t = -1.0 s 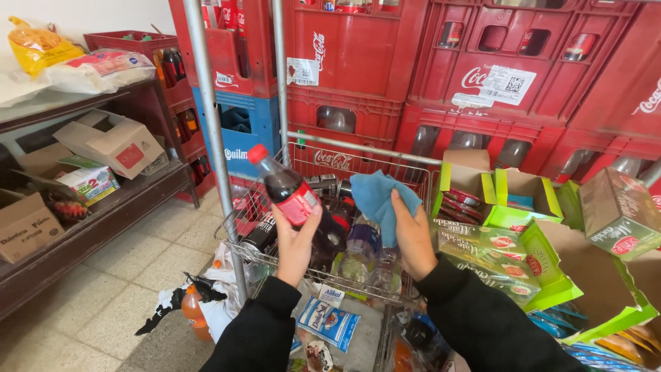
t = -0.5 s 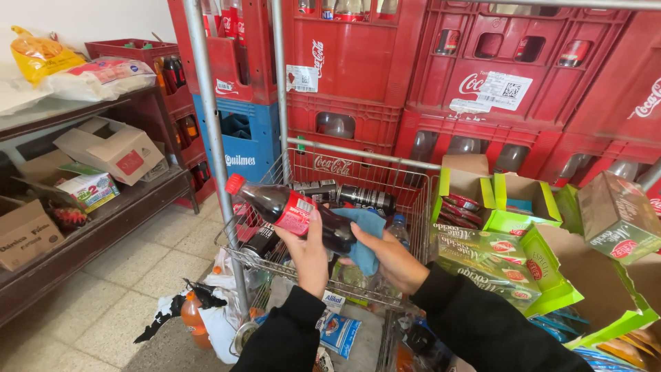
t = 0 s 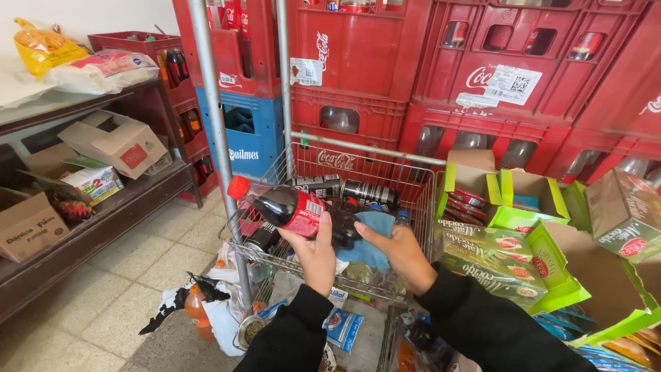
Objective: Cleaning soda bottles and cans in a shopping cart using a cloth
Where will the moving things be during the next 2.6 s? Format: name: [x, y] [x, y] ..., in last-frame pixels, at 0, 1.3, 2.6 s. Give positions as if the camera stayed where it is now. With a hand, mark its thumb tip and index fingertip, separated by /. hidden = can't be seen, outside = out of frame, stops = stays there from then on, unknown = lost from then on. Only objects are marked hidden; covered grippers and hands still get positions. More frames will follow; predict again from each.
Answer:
blue cleaning cloth: [370, 238] [371, 233] [356, 228]
right hand: [353, 217]/[360, 236] [350, 221]/[358, 243] [355, 230]/[344, 213]

